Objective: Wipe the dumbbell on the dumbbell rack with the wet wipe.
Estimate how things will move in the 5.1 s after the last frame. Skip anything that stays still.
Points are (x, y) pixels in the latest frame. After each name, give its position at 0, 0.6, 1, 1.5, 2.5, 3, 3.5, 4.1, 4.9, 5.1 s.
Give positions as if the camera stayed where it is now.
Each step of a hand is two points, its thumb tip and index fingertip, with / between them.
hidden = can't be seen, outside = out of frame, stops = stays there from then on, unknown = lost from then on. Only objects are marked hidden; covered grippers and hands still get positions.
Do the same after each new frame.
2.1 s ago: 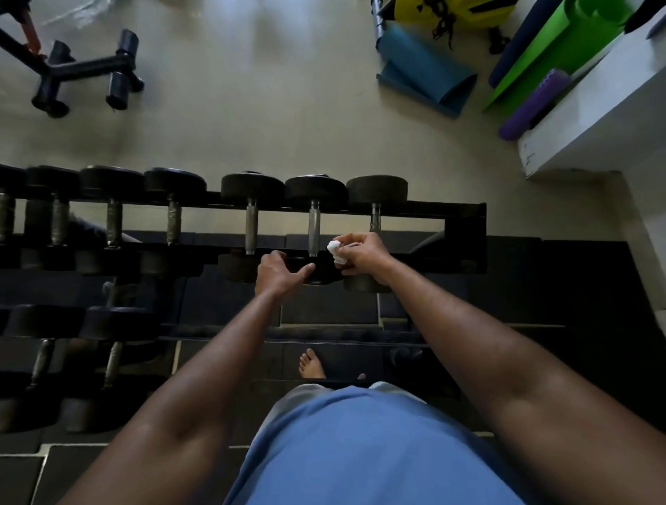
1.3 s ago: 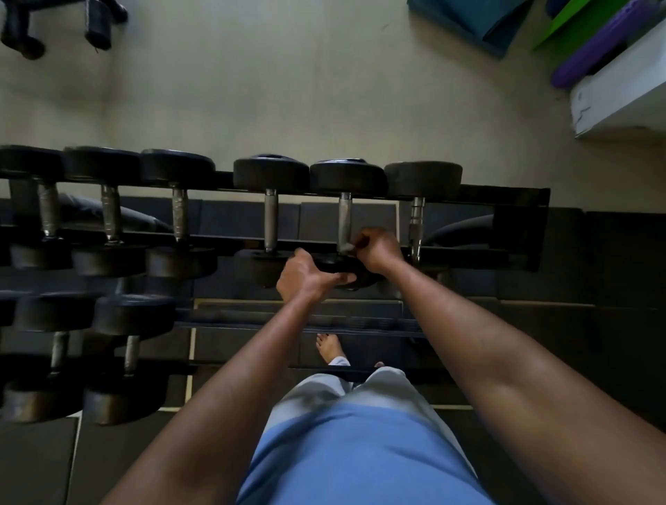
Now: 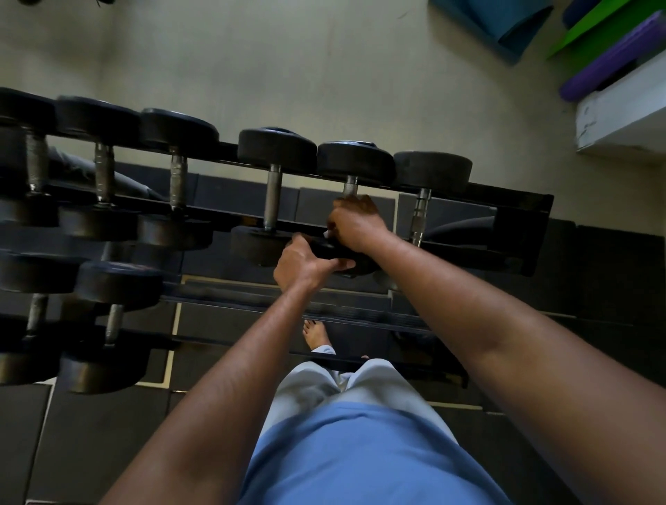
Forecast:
white wet wipe: (330, 233) (343, 233) (344, 219) (349, 186) (361, 191) (362, 191) (357, 219) (354, 222) (333, 188) (332, 194)
right hand: (327, 229)/(333, 225) (344, 233)/(351, 228) (347, 221)/(354, 224) (354, 187)/(354, 191) (359, 190)/(357, 195) (355, 187)/(357, 192) (355, 219)/(356, 227) (351, 213)/(356, 215) (347, 187)/(338, 188) (353, 192)/(341, 193)

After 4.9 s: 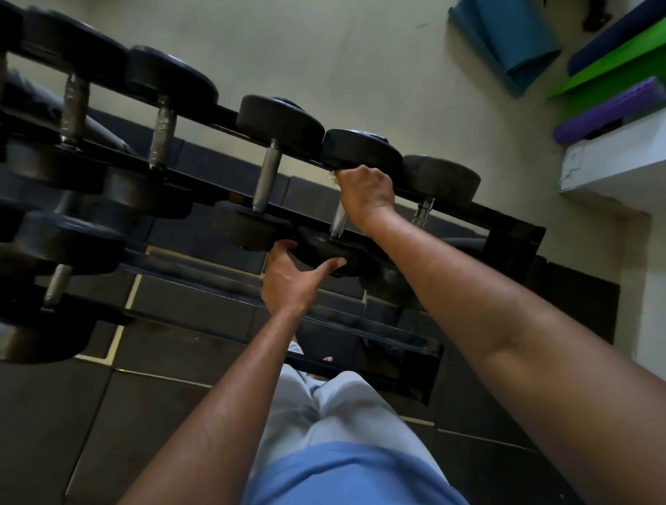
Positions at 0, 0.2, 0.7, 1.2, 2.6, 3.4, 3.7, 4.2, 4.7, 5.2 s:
white wet wipe: (336, 178) (334, 185) (330, 209) (324, 229) (485, 299) (411, 260) (416, 262) (413, 261) (395, 251) (412, 256)
left hand: (343, 255)/(296, 242) (340, 256)/(295, 246) (336, 256)/(293, 246) (337, 258)/(297, 247) (439, 305)/(408, 290) (417, 296)/(377, 262) (416, 296)/(377, 266) (419, 295)/(381, 265) stops
right hand: (352, 180)/(341, 180) (357, 186)/(343, 185) (340, 207)/(330, 201) (330, 228)/(327, 231) (485, 299)/(481, 289) (405, 259)/(411, 260) (413, 259)/(421, 261) (411, 262)/(414, 262) (398, 246)/(400, 240) (413, 256)/(416, 253)

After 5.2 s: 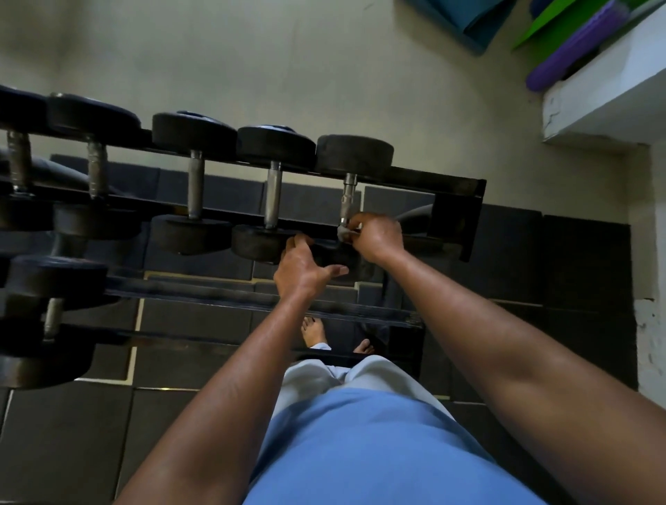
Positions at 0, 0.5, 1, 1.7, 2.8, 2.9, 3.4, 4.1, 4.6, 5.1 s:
white wet wipe: (344, 232) (344, 229) (349, 183) (361, 195) (358, 216) (358, 224) (350, 235) (334, 192) (332, 213) (331, 236)
left hand: (349, 267)/(309, 245) (350, 266)/(312, 246) (349, 266)/(312, 244) (350, 266)/(314, 244) (350, 266)/(314, 244) (349, 266)/(313, 245) (349, 267)/(313, 246) (345, 264)/(308, 255) (342, 265)/(311, 260) (342, 265)/(311, 261)
right hand: (345, 232)/(349, 229) (344, 226)/(351, 231) (344, 182)/(356, 186) (359, 188)/(365, 187) (359, 211)/(356, 214) (357, 219)/(358, 223) (345, 230)/(351, 231) (350, 189)/(338, 189) (337, 205)/(337, 199) (330, 235)/(333, 229)

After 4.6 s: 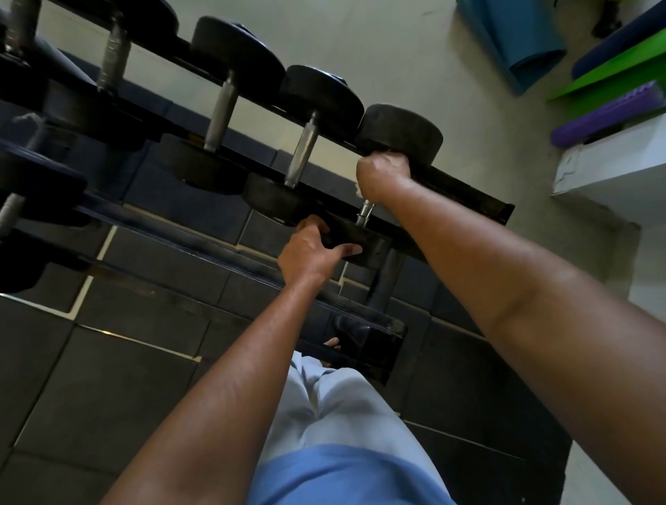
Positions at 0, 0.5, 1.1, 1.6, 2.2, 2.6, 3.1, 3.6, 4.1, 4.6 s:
white wet wipe: (359, 191) (350, 214) (374, 222) (388, 256) (290, 387) (156, 504) outside outside outside outside
left hand: (361, 244)/(326, 231) (361, 244)/(327, 232) (361, 247)/(328, 233) (324, 267)/(308, 254) (253, 410)/(223, 386) outside outside outside outside outside
right hand: (368, 183)/(368, 177) (350, 212)/(353, 208) (370, 216)/(365, 215) (394, 257)/(385, 240) (289, 383)/(279, 375) (150, 502)/(136, 487) outside outside outside outside

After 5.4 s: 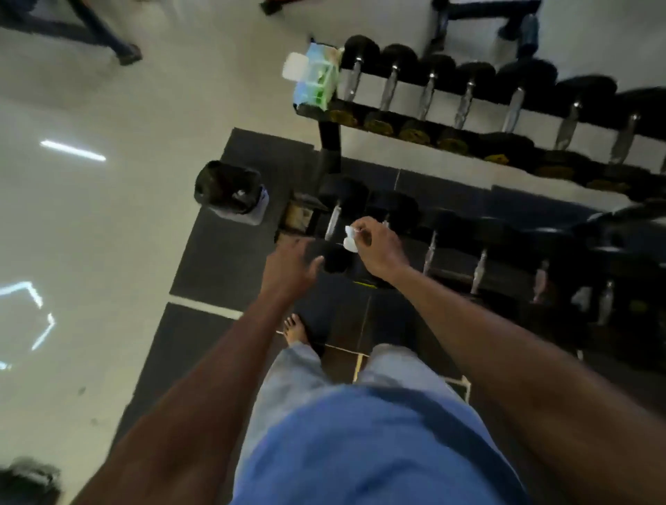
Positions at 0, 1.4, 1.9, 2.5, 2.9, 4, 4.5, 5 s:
white wet wipe: (352, 239) (323, 236) (331, 238) (326, 235) (337, 210) (344, 213) (336, 237) (331, 226)
right hand: (356, 234)/(353, 230) (319, 233)/(319, 232) (336, 242)/(334, 238) (329, 238)/(330, 234) (337, 205)/(341, 206) (339, 215)/(341, 214) (335, 239)/(332, 240) (336, 227)/(333, 228)

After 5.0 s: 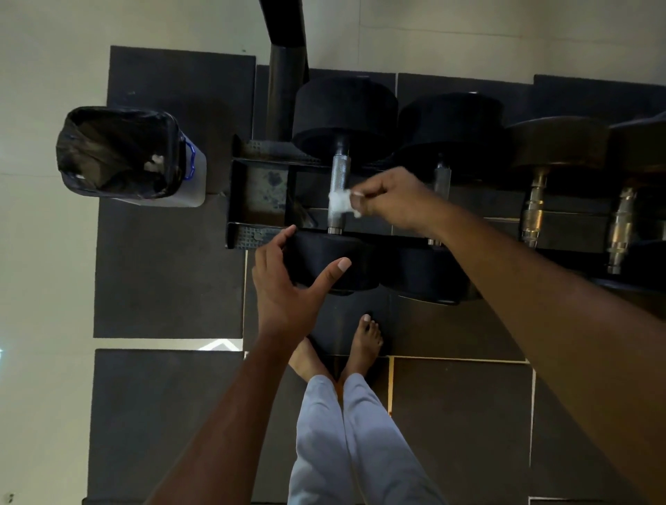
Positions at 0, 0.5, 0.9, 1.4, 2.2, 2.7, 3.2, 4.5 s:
white wet wipe: (342, 202) (322, 161) (325, 171) (326, 193) (322, 201) (333, 206) (465, 223) (422, 237)
left hand: (343, 262)/(292, 230) (341, 265)/(291, 230) (342, 266)/(292, 229) (342, 266)/(291, 229) (343, 266)/(291, 229) (340, 265)/(292, 229) (443, 271)/(423, 251) (464, 283)/(419, 245)
right hand: (352, 203)/(346, 206) (326, 157)/(325, 157) (332, 169)/(327, 172) (322, 187)/(327, 193) (320, 208)/(326, 215) (336, 198)/(334, 215) (468, 212)/(466, 208) (424, 231)/(415, 230)

